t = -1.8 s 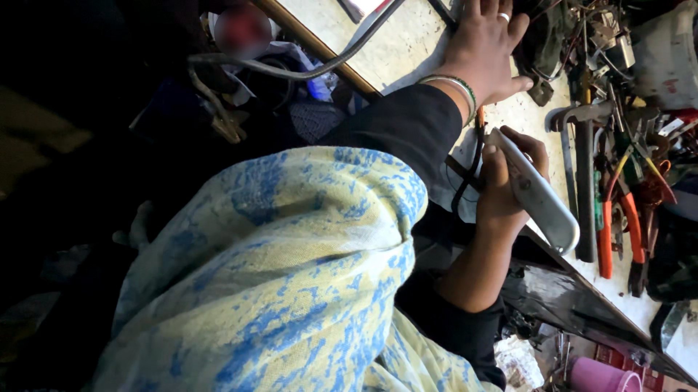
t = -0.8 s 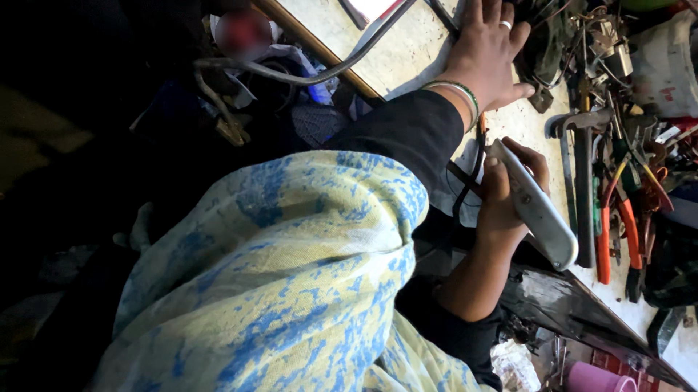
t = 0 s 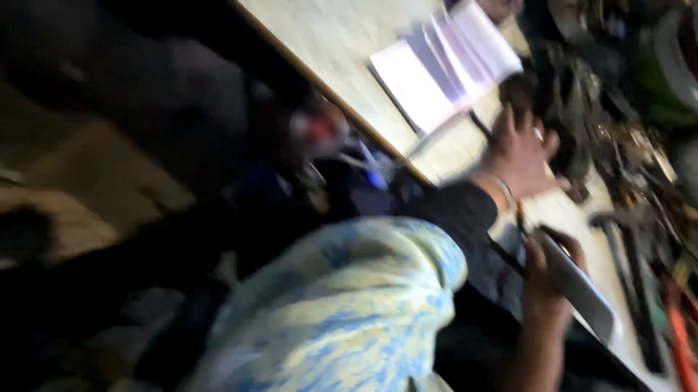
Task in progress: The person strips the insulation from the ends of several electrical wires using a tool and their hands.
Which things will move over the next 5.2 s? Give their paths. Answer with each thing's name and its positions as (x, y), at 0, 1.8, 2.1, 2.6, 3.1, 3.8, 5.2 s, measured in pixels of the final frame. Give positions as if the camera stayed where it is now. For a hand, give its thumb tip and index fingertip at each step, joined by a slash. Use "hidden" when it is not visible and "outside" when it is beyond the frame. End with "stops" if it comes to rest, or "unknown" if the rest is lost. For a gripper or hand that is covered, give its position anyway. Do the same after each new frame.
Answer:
silver utility knife: (576, 285) (552, 242) (549, 229) (546, 231) (539, 243) (576, 248) (606, 247)
black cable with exposed copper: (519, 209) (549, 180) (513, 165) (480, 126) (496, 181) (497, 188) (507, 184)
left hand: (565, 187)/(551, 132) (496, 72)/(464, 21) (571, 149)/(559, 131) (550, 163)/(546, 137) (557, 169)/(547, 137) (554, 167)/(543, 125) (563, 162)/(553, 109)
right hand: (533, 243)/(544, 234) (543, 221)/(554, 216) (544, 213)/(553, 211) (542, 213)/(553, 212) (533, 214)/(545, 210) (529, 219)/(536, 203) (542, 210)/(546, 204)

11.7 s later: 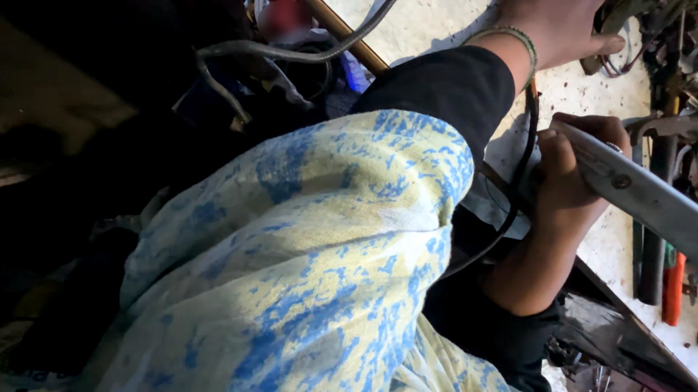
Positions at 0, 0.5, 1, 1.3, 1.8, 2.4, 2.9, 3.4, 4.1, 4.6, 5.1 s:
silver utility knife: (630, 187) (619, 205) (648, 224) (592, 174) (585, 130) stops
black cable with exposed copper: (532, 93) (527, 101) (521, 109) (507, 98) (515, 90) (570, 148) (509, 328) (488, 328) (453, 258) (462, 264) (457, 267)
right hand: (550, 142)/(565, 127) (543, 148)/(559, 135) (579, 172)/(579, 156) (591, 140)/(606, 114) (523, 147)/(550, 138) (541, 236)/(561, 228) (507, 366)/(540, 374) (502, 371)/(489, 362) (471, 298)/(461, 295) (490, 303)/(485, 287) (461, 313)/(467, 297)

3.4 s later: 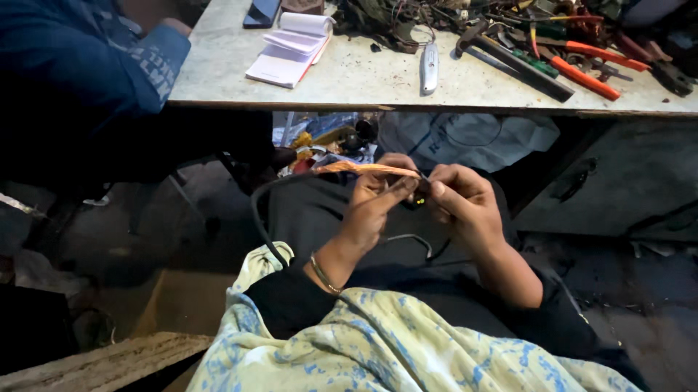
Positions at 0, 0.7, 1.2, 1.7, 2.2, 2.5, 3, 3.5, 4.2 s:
black cable with exposed copper: (401, 172) (396, 173) (398, 170) (398, 174) (389, 168) (389, 167) (383, 171) (386, 174) (394, 176)
left hand: (412, 181)/(414, 171) (404, 186)/(412, 184) (406, 189)/(412, 184) (402, 189)/(404, 182) (394, 179)/(397, 175) (390, 177)/(396, 172) (384, 180)/(396, 175) (391, 178)/(401, 174) (386, 184)/(389, 144)
right hand: (437, 186)/(433, 190) (419, 180)/(417, 185) (434, 175)/(426, 171) (422, 191)/(417, 182) (414, 197)/(414, 182) (413, 194)/(409, 187) (411, 202)/(403, 195) (411, 208)/(402, 202) (415, 193)/(406, 172)

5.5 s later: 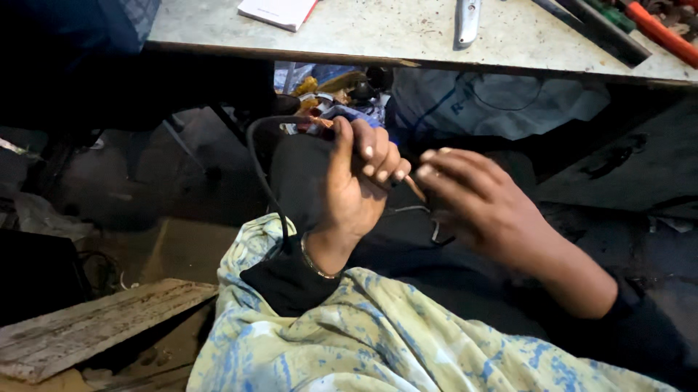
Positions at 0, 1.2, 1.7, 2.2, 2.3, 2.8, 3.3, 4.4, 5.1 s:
black cable with exposed copper: (410, 183) (457, 264) (450, 206) (420, 170) (422, 172) (464, 174) (484, 206) (515, 206) (379, 166)
left hand: (332, 116)/(364, 152) (400, 164)/(392, 226) (444, 172)/(463, 144) (448, 184)/(441, 159) (446, 181)/(439, 150) (474, 269)/(484, 242) (452, 235)/(477, 206) (486, 281)/(513, 272) (319, 174)/(374, 142)
right hand: (442, 220)/(427, 173) (531, 283)/(493, 256) (502, 224)/(497, 206) (493, 230)/(509, 175) (498, 220)/(493, 180) (516, 207)/(518, 175) (506, 249)/(492, 212) (575, 233)/(579, 216) (495, 185)/(491, 139)

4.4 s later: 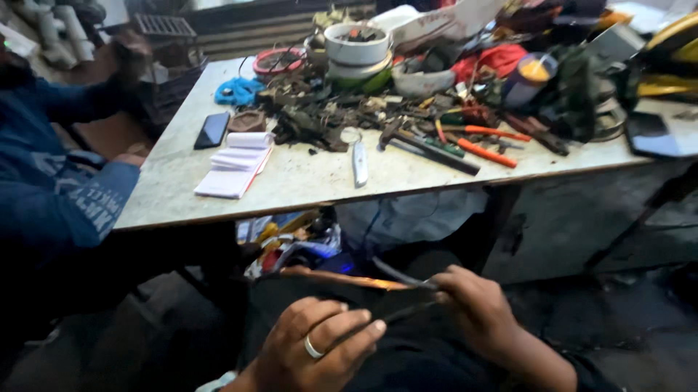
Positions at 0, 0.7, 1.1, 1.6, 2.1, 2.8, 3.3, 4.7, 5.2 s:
silver utility knife: (359, 163) (359, 163) (359, 163) (359, 163) (359, 163) (359, 163) (359, 163) (364, 175) (401, 150)
black cable with exposed copper: (384, 284) (283, 276) (307, 274) (281, 203) (332, 167) (337, 179) (322, 191) (328, 189) (330, 184)
left hand: (371, 342)/(375, 327) (231, 287)/(267, 262) (204, 224)/(247, 266) (285, 169)/(310, 191) (340, 183)/(338, 183) (330, 153)/(329, 146) (326, 164)/(319, 168) (325, 160)/(320, 167) (337, 158)/(332, 161)
right hand: (439, 295)/(434, 283) (379, 274)/(360, 244) (329, 289)/(322, 277) (342, 237)/(336, 239) (371, 216)/(361, 217) (412, 173)/(406, 167) (362, 160)/(360, 138) (374, 183)/(353, 181) (394, 153)/(400, 142)

